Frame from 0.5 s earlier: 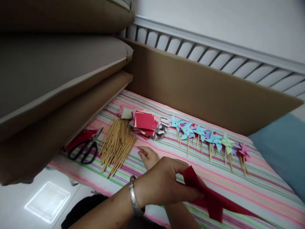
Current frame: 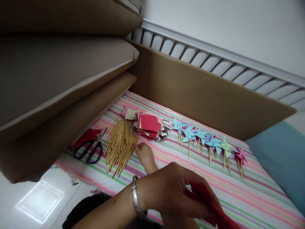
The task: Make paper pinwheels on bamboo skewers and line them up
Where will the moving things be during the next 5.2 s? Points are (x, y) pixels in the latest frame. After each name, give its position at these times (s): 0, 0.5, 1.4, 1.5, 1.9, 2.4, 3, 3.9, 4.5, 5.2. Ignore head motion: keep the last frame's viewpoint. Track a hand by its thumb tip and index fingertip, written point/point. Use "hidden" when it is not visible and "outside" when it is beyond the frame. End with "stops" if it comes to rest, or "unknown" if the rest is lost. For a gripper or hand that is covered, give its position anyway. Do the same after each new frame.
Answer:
red paper pinwheel: (210, 204) (179, 157) (214, 169) (214, 169) (208, 166) (207, 165) (206, 163) (204, 161) (203, 160) (204, 158)
bamboo skewer: hidden hidden (206, 156) (206, 156) (202, 154) (200, 154) (198, 153) (196, 152) stops
left hand: (215, 218)/(227, 217) (180, 159)/(182, 159) (194, 159)/(198, 160) (194, 159)/(198, 160) (190, 156)/(196, 157) (189, 155)/(194, 156) (191, 155)/(190, 155) (190, 155)/(190, 155) (189, 154)/(189, 156) (184, 153)/(184, 153)
right hand: (135, 144)/(136, 149) (154, 147)/(149, 149) (200, 157)/(196, 156) (200, 157)/(195, 156) (196, 156)/(191, 154) (194, 155)/(190, 155) (194, 156)/(190, 154) (195, 160)/(191, 153) (195, 159)/(190, 151) (195, 158)/(189, 150)

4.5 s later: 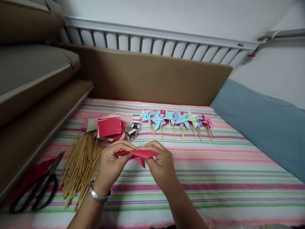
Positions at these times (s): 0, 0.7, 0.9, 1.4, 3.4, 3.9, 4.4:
red paper pinwheel: (141, 155) (139, 152) (139, 152) (138, 152) (213, 122) (207, 120) (207, 124)
bamboo skewer: (134, 149) (134, 147) (134, 147) (134, 147) (217, 134) (210, 131) (206, 135)
right hand: (145, 153)/(135, 148) (145, 151)/(135, 147) (145, 151)/(135, 146) (145, 151)/(135, 148) (212, 135)/(212, 134) (209, 131)/(211, 130) (200, 142)/(196, 141)

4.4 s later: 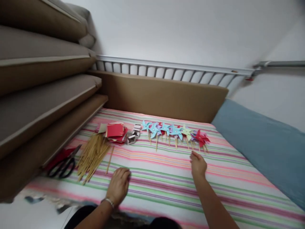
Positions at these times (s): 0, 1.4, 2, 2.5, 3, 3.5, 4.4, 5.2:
red paper square with slits: (115, 130) (112, 130) (122, 139) (122, 139) (117, 138) (122, 139) stops
left hand: (126, 177)/(132, 174) (124, 178)/(129, 174) (119, 137)/(124, 134) (120, 138)/(123, 135) (115, 137)/(120, 134) (118, 137)/(122, 136) (118, 141)/(119, 138) (121, 141)/(121, 140)
right hand: (186, 151)/(185, 151) (114, 129)/(112, 130) (127, 146)/(122, 146) (125, 147)/(122, 147) (122, 150)/(118, 146) (126, 143)/(126, 142) (126, 148)/(122, 145) (123, 150)/(119, 149)

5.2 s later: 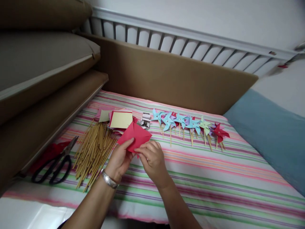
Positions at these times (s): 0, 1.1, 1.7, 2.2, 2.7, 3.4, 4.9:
red paper square with slits: (135, 136) (140, 142) (143, 149) (142, 145) (128, 139) (140, 144) (154, 146)
left hand: (136, 139)/(134, 136) (144, 143)/(143, 140) (146, 149)/(144, 144) (143, 145)/(142, 143) (130, 138)/(128, 136) (143, 147)/(142, 146) (149, 147)/(148, 141)
right hand: (139, 151)/(135, 151) (145, 146)/(144, 148) (146, 147)/(149, 134) (149, 142)/(152, 132) (141, 152)/(137, 149) (144, 148)/(143, 148) (155, 142)/(160, 131)

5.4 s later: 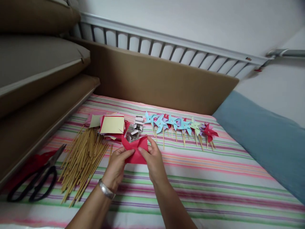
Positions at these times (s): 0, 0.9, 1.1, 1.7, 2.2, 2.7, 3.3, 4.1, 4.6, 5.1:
red paper square with slits: (136, 149) (121, 147) (122, 147) (130, 151) (131, 152) (135, 157) (141, 154) (122, 145) (122, 147) (128, 150)
left hand: (136, 149)/(136, 147) (124, 145)/(123, 143) (123, 146)/(122, 143) (133, 153)/(132, 151) (134, 154)/(132, 154) (135, 160)/(132, 161) (139, 154)/(138, 147) (123, 143)/(121, 142) (126, 145)/(125, 143) (131, 149)/(131, 146)
right hand: (140, 147)/(146, 135) (136, 157)/(130, 153) (137, 157)/(128, 154) (135, 154)/(133, 156) (137, 154)/(136, 155) (139, 156)/(140, 140) (142, 153)/(144, 140) (137, 157)/(132, 148) (136, 157)/(130, 156) (137, 153)/(134, 155)

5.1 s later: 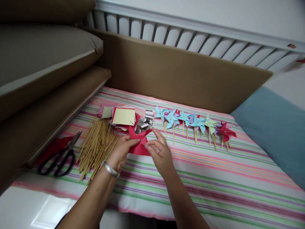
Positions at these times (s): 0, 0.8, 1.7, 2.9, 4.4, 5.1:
red paper square with slits: (140, 141) (135, 139) (143, 142) (143, 143) (112, 130) (122, 133)
left hand: (142, 140)/(142, 137) (138, 138)/(137, 136) (148, 141)/(147, 140) (147, 144)/(145, 142) (114, 130)/(114, 127) (125, 133)/(124, 129)
right hand: (148, 145)/(145, 146) (147, 150)/(140, 148) (148, 144)/(148, 145) (145, 146)/(145, 144) (145, 142)/(145, 143) (141, 159)/(137, 158)

